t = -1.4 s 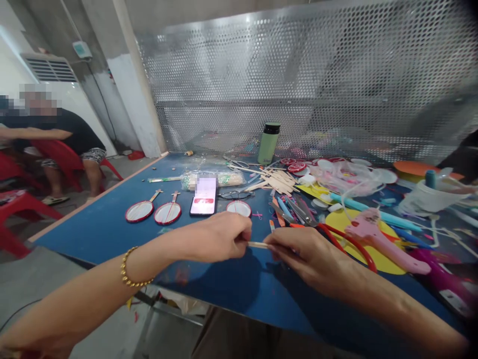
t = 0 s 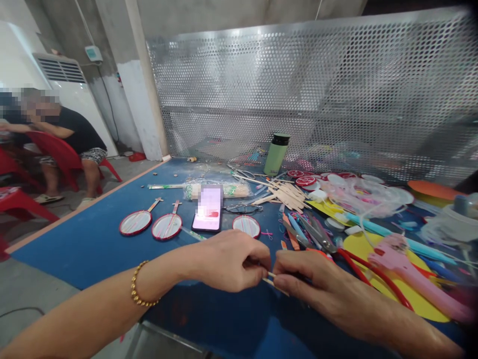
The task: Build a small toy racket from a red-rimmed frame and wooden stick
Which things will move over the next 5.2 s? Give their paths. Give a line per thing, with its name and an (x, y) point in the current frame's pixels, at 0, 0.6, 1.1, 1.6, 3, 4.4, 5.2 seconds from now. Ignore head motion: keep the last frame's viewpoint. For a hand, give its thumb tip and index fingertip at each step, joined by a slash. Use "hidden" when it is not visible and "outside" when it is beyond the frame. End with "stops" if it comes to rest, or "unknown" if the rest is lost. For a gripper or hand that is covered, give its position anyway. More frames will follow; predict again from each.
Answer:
pair of wooden chopsticks in a plastic sleeve: (267, 278) (276, 296) (278, 301) (274, 274) (267, 250) (270, 244) (255, 211)
scissors with red and yellow handles: (330, 247) (330, 247) (330, 247) (330, 247) (330, 247) (329, 250) (318, 246)
orange utility knife: (320, 254) (320, 254) (320, 254) (320, 254) (342, 269) (283, 239) (283, 239)
left hand: (255, 275)/(261, 283) (267, 295)/(270, 310) (273, 299)/(270, 314) (266, 270)/(266, 285) (257, 251)/(258, 263) (264, 249)/(262, 263) (259, 216)/(254, 224)
right hand: (271, 278)/(284, 295) (277, 290)/(299, 320) (279, 295)/(304, 327) (274, 271)/(294, 299) (337, 274)/(345, 283) (331, 256)/(334, 249) (307, 262)/(294, 240)

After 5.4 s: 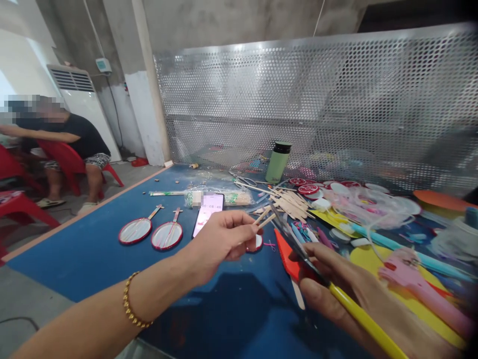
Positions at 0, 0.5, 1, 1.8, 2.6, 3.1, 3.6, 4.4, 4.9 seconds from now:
pair of wooden chopsticks in a plastic sleeve: (260, 221) (261, 233) (263, 234) (274, 251) (278, 256) (258, 217) (270, 242) (295, 287) (300, 333)
scissors with red and yellow handles: (310, 268) (299, 271) (297, 271) (306, 291) (305, 290) (309, 302) (313, 314) (315, 318) (316, 321)
left hand: (265, 229)/(260, 237) (271, 236)/(268, 245) (271, 241)/(267, 250) (282, 258)/(279, 267) (284, 262)/(280, 272) (262, 228)/(257, 238) (268, 245)/(261, 258) (283, 283)/(278, 296) (291, 322)/(283, 349)
right hand: (295, 278)/(290, 255) (287, 286)/(284, 255) (281, 281)/(279, 260) (288, 297)/(293, 308) (289, 295)/(295, 310) unknown

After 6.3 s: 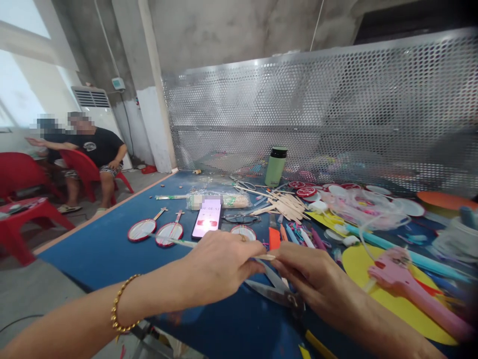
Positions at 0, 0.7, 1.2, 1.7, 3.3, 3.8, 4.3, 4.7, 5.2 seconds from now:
pair of wooden chopsticks in a plastic sleeve: (263, 257) (273, 243) (267, 243) (267, 245) (256, 216) (255, 215) (254, 208) (256, 217) (256, 221)
scissors with red and yellow handles: (291, 300) (291, 300) (291, 300) (291, 300) (294, 308) (346, 280) (265, 235) (266, 238) (266, 242)
left hand: (259, 260)/(253, 266) (263, 249)/(265, 256) (263, 247)/(259, 256) (259, 248)/(257, 258) (249, 221)/(249, 230) (250, 222)/(248, 231) (246, 214)/(251, 222) (257, 218)/(264, 230) (256, 223)/(262, 236)
right hand: (272, 262)/(284, 283) (289, 261)/(278, 264) (283, 258)/(272, 263) (282, 260)/(273, 269) (324, 343)/(300, 300) (347, 311)/(336, 317) (265, 235)/(265, 246) (261, 245)/(262, 233) (257, 251)/(258, 241)

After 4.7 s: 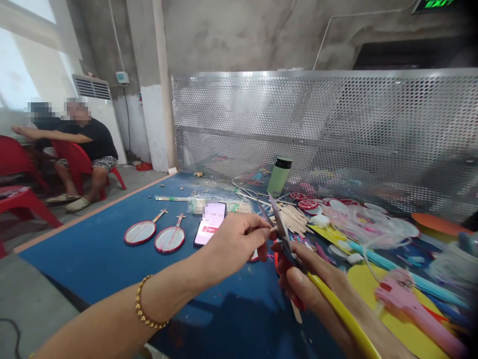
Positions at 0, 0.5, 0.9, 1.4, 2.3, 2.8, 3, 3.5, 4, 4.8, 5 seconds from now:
pair of wooden chopsticks in a plastic sleeve: (272, 230) (272, 235) (272, 239) (278, 244) (287, 246) (295, 248) (293, 248) (300, 248) (277, 223) (267, 223) (270, 223)
scissors with red and yellow handles: (291, 256) (290, 261) (288, 264) (295, 275) (306, 278) (313, 278) (312, 280) (323, 281) (316, 276) (308, 281) (307, 281)
left hand: (274, 232)/(281, 245) (273, 237)/(279, 251) (273, 240)/(280, 255) (271, 248)/(288, 256) (281, 252)/(294, 265) (288, 253)/(298, 269) (286, 251)/(295, 268) (289, 252)/(292, 268) (271, 230)/(270, 243) (260, 228)/(262, 238) (261, 231)/(264, 241)
right hand: (282, 263)/(274, 247) (277, 269)/(271, 256) (274, 266)/(271, 266) (275, 269)/(278, 280) (283, 274)/(286, 286) (294, 275)/(296, 291) (298, 277)/(299, 292) (294, 272)/(299, 289) (293, 276)/(301, 296) (289, 279)/(310, 313) (292, 281)/(311, 311)

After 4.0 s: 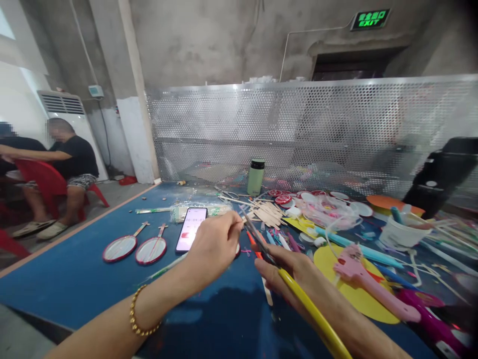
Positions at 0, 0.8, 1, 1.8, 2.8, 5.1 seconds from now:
pair of wooden chopsticks in a plastic sleeve: (243, 218) (237, 220) (239, 219) (243, 220) (240, 227) (191, 281)
scissors with red and yellow handles: (267, 256) (266, 263) (267, 264) (269, 269) (285, 285) hidden
left hand: (238, 225)/(238, 237) (230, 226)/(234, 234) (232, 227)/(236, 237) (253, 226)/(247, 243) (243, 228)/(237, 240) (245, 291)/(251, 286)
right hand: (253, 260)/(264, 278) (254, 265)/(273, 291) (257, 267)/(276, 290) (264, 272)/(266, 277) (271, 289)/(280, 295) unknown

